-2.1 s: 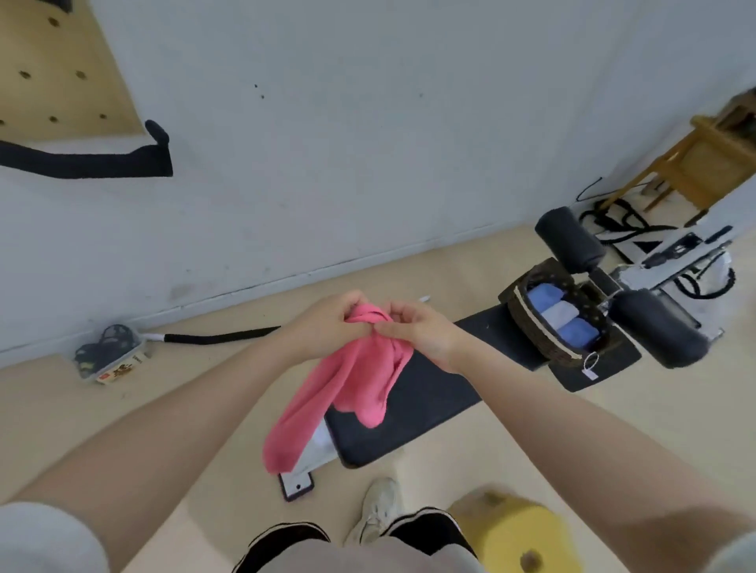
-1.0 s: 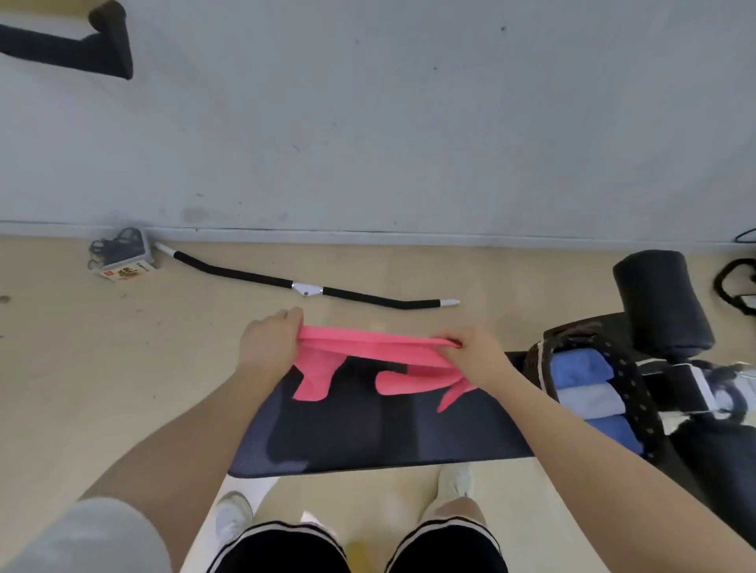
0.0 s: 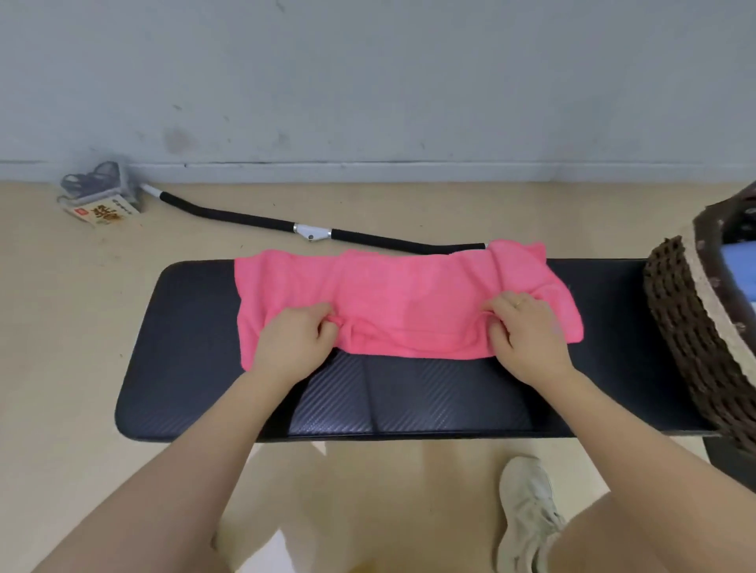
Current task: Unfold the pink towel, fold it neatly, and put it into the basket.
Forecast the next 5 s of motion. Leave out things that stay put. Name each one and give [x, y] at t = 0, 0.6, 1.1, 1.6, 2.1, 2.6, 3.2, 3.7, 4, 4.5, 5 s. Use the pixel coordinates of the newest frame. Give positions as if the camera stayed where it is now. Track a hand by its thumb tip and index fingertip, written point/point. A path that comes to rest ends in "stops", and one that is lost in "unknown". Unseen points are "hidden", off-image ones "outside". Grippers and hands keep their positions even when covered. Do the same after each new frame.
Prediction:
pink towel: [404, 302] [397, 367] [419, 325] [339, 401] [338, 377] [300, 349] [346, 361] [339, 340] [344, 332] [348, 338] [348, 338]
left hand: [329, 316]/[332, 326] [322, 429]/[314, 417] [227, 369]/[214, 361] [178, 370]/[173, 369] [121, 372]/[138, 359] [408, 377]/[409, 335] [505, 395]/[483, 328] [484, 324]/[465, 275] [485, 306]/[468, 259] [469, 284]/[457, 250] [497, 399]/[468, 326]
right hand: [494, 321]/[484, 321] [486, 419]/[481, 387] [251, 306]/[248, 272] [260, 266]/[251, 269] [226, 292]/[204, 252] [525, 358]/[519, 338] [616, 449]/[630, 453] [567, 296]/[566, 269] [596, 272]/[585, 256] [485, 315]/[476, 272] [602, 374]/[609, 349]

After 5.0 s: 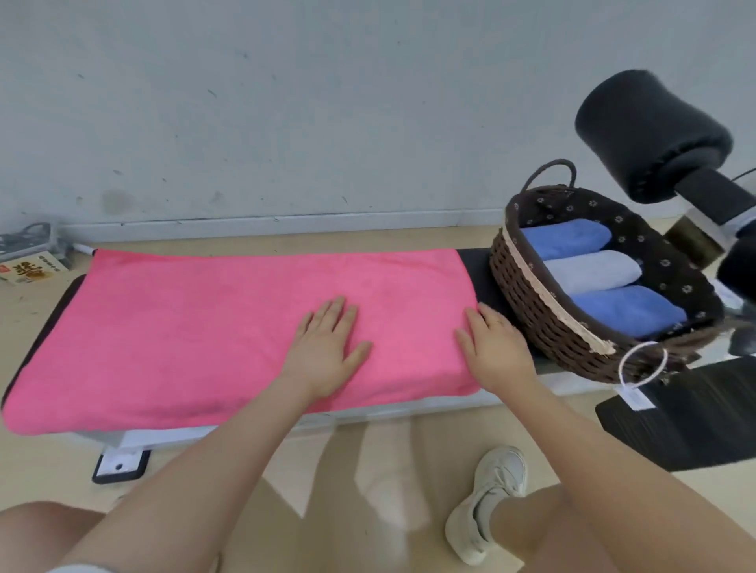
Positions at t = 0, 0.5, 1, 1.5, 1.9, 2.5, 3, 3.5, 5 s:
pink towel: [260, 333] [269, 334] [237, 334] [239, 300] [230, 308] [248, 311] [253, 307] [256, 308] [289, 307]
left hand: [369, 343]/[355, 302] [399, 406]/[406, 349] [278, 364]/[303, 338] [26, 429]/[16, 394] [26, 421]/[30, 433] [210, 343]/[217, 333] [237, 347]/[236, 345] [236, 345]/[253, 351] [99, 262]/[120, 251]
right hand: [463, 328]/[472, 312] [472, 390]/[468, 388] [341, 328]/[345, 324] [129, 359]/[129, 331] [155, 365]/[138, 345] [232, 328]/[217, 326] [251, 348]/[231, 348] [248, 341]/[238, 339] [440, 301]/[433, 297]

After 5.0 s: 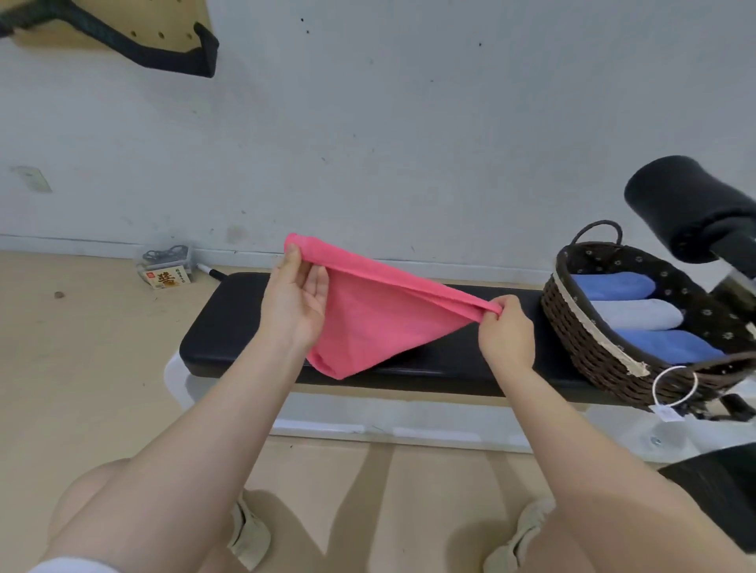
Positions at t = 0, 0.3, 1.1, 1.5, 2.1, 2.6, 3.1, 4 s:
pink towel: [376, 307] [416, 293] [413, 245] [396, 307] [403, 337] [404, 333] [406, 331] [400, 326]
left hand: [296, 243]/[303, 240] [299, 225]/[303, 231] [316, 246]/[314, 237] [315, 329]/[322, 331] [320, 364]/[319, 372] [331, 295]/[341, 298] [330, 288]/[328, 304] [381, 320]/[380, 300]
right hand: [496, 307]/[490, 306] [522, 241]/[508, 225] [496, 256]/[497, 244] [475, 336]/[465, 336] [503, 355]/[508, 370] [487, 307]/[481, 315] [475, 296]/[474, 307] [386, 321]/[384, 296]

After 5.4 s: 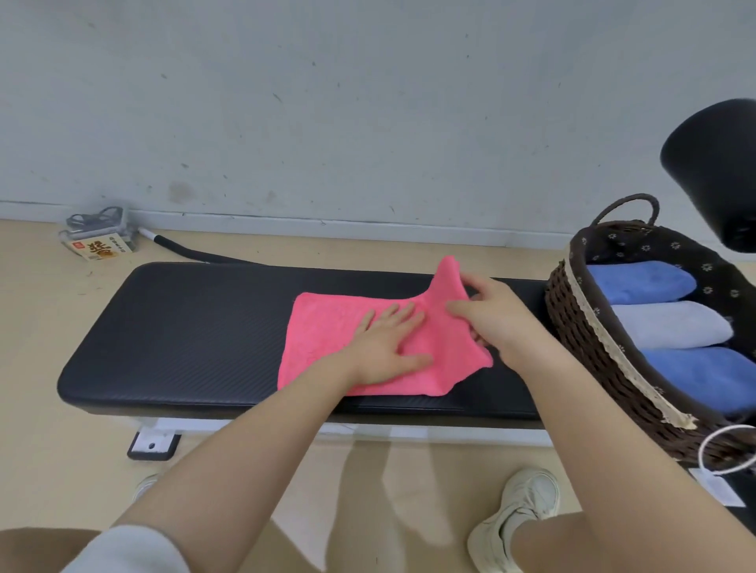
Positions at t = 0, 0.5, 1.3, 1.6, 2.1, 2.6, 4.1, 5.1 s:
pink towel: [384, 337] [346, 339] [336, 343] [340, 343] [376, 340] [339, 331] [526, 323] [673, 298]
left hand: [428, 356]/[421, 303] [325, 302]/[335, 333] [296, 320]/[284, 307] [348, 360]/[353, 314] [376, 377]/[360, 302] [315, 301]/[323, 299] [488, 303]/[480, 271] [632, 288]/[613, 288]
right hand: [452, 303]/[445, 271] [317, 327]/[323, 298] [315, 384]/[352, 302] [371, 340]/[395, 330] [408, 338]/[400, 323] [314, 369]/[338, 312] [560, 352]/[547, 326] [692, 273]/[681, 260]

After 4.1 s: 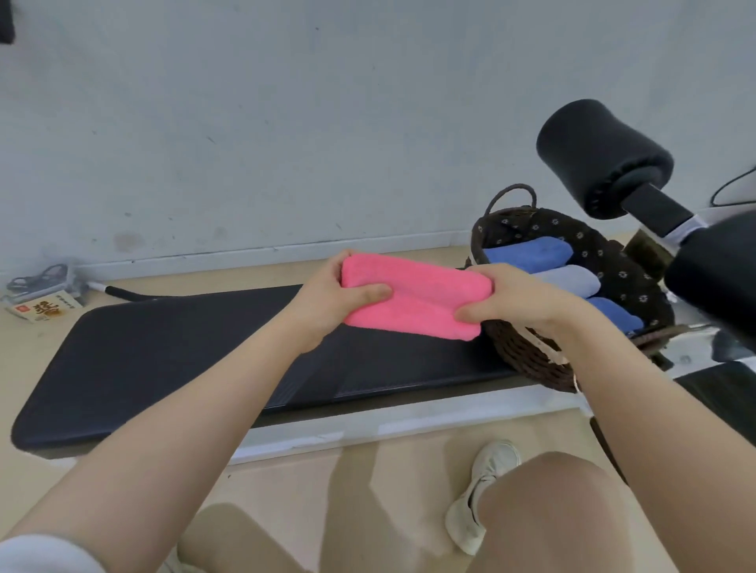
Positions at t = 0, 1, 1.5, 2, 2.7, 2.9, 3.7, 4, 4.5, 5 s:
pink towel: [413, 297] [542, 270] [533, 268] [554, 259] stops
left hand: [390, 288]/[381, 263] [524, 261]/[513, 264] [518, 282]/[510, 283] [385, 290]/[391, 269] outside unknown
right hand: [456, 319]/[444, 300] [566, 242]/[559, 233] [567, 283]/[533, 260] [432, 272]/[417, 275] outside unknown

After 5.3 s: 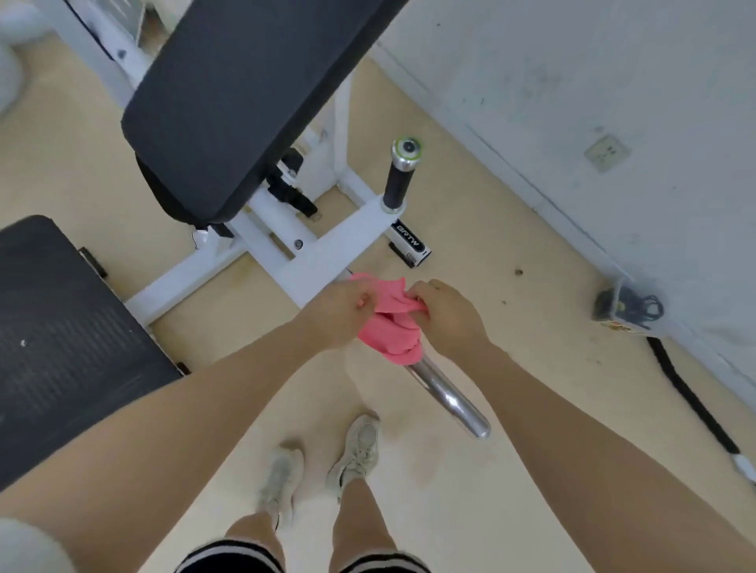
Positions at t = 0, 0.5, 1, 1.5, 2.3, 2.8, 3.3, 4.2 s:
pink towel: [390, 319] [491, 436] outside outside outside outside outside outside
left hand: [369, 297]/[370, 305] outside/[683, 550] outside outside outside outside outside outside
right hand: [410, 311]/[408, 303] [640, 552]/[627, 517] outside outside outside outside outside outside

